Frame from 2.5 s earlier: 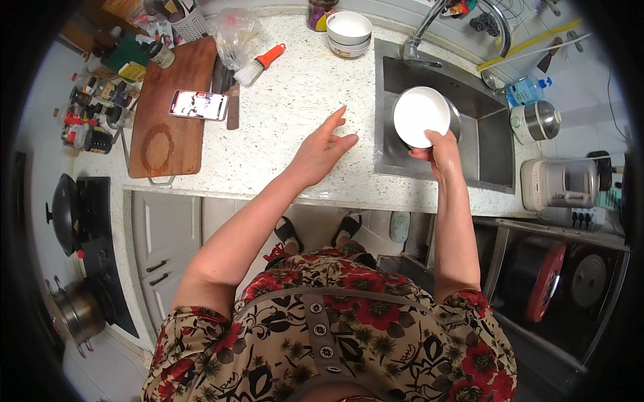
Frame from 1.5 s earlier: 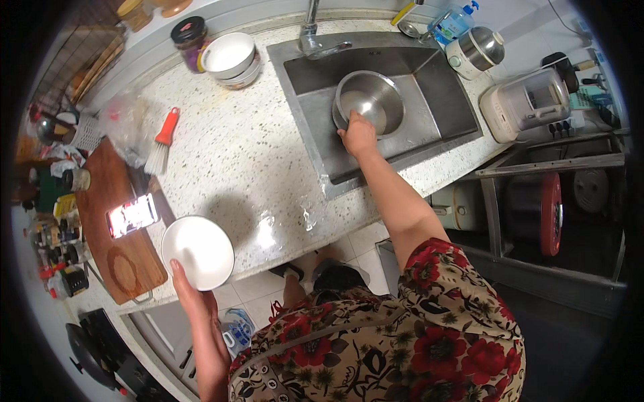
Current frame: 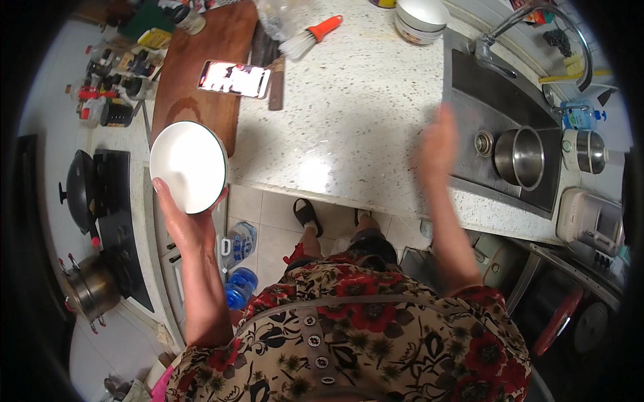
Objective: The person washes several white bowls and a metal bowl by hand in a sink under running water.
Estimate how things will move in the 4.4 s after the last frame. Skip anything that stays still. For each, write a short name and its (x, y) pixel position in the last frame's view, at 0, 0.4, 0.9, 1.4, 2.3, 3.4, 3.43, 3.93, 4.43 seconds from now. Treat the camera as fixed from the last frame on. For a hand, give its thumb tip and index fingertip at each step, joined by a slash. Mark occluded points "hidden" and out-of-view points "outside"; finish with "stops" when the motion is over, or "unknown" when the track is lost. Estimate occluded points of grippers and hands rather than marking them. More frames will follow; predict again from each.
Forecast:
white bowl with green rim: (189, 167) (162, 204) (174, 185) (169, 193) (202, 178) (493, 134) (498, 134) (300, 113) (275, 174)
left hand: (153, 177)/(171, 161) (133, 215)/(150, 197) (143, 197)/(161, 181) (138, 207)/(157, 191) (171, 182)/(191, 170) (469, 121)/(503, 123) (476, 122)/(509, 125) (288, 115)/(281, 105) (247, 170)/(246, 159)
right hand: (430, 130)/(443, 113) (242, 169)/(248, 137) (457, 137)/(465, 134) (273, 164)/(272, 138) (423, 120)/(430, 107) (431, 163)/(447, 147) (430, 165)/(446, 148) (326, 100)/(333, 75) (462, 107)/(469, 105)

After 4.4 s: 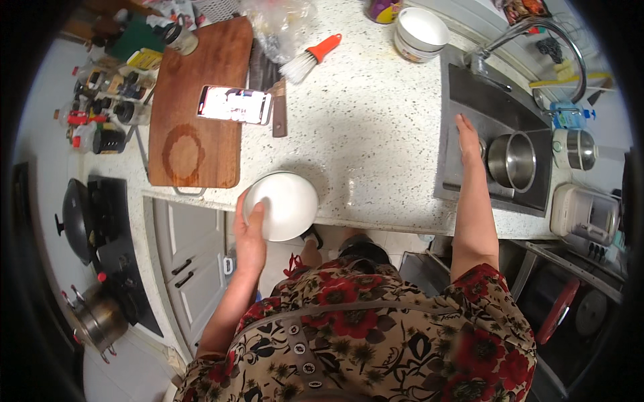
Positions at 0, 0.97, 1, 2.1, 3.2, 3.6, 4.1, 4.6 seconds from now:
white bowl with green rim: (281, 206) (248, 198) (249, 199) (256, 193) (327, 162) (332, 165) (317, 170) (321, 168)
left hand: (254, 206)/(250, 193) (223, 198)/(227, 187) (221, 198)/(227, 187) (231, 194)/(236, 184) (308, 153)/(300, 148) (306, 160)/(298, 154) (295, 163)/(291, 156) (300, 162)/(298, 156)
right hand: (451, 117)/(458, 113) (467, 133)/(466, 130) (466, 140)/(467, 133) (469, 161)/(474, 152) (448, 206)/(470, 186) (455, 138)/(455, 132) (443, 177)/(458, 160) (394, 134)/(408, 109)

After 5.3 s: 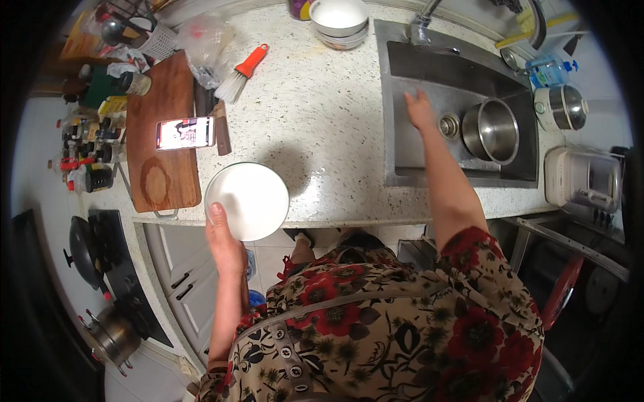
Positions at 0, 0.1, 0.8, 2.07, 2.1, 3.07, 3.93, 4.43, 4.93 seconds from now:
white bowl with green rim: (248, 201) (249, 199) (285, 185) (288, 175) (287, 177) (345, 129) (376, 146) (279, 228) (231, 284)
left hand: (212, 202)/(222, 192) (214, 201)/(224, 193) (254, 178)/(256, 173) (258, 172)/(261, 169) (256, 174)/(259, 171) (337, 138)/(320, 109) (359, 153)/(349, 116) (255, 222)/(255, 206) (208, 277)/(212, 264)
right hand: (404, 93)/(415, 88) (418, 95)/(418, 96) (478, 109)/(471, 105) (447, 135)/(449, 132) (449, 134)/(451, 133) (451, 131)/(454, 133) (477, 86)/(468, 87) (482, 126)/(483, 119) (456, 133)/(459, 125)

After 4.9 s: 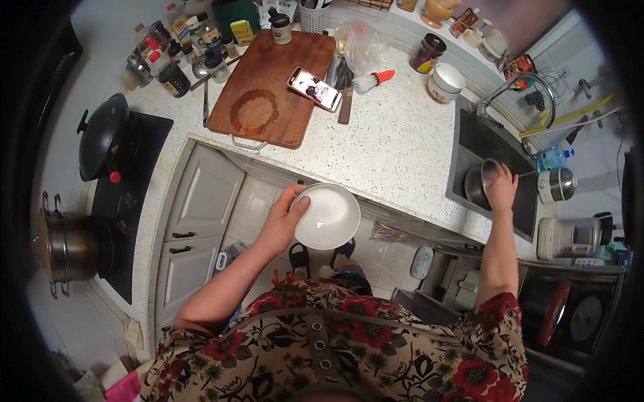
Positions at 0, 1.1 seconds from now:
white bowl with green rim: (325, 216) (529, 155)
left hand: (307, 198)/(309, 192) (291, 199)/(290, 199)
right hand: (489, 175)/(491, 171) (537, 171)/(548, 149)

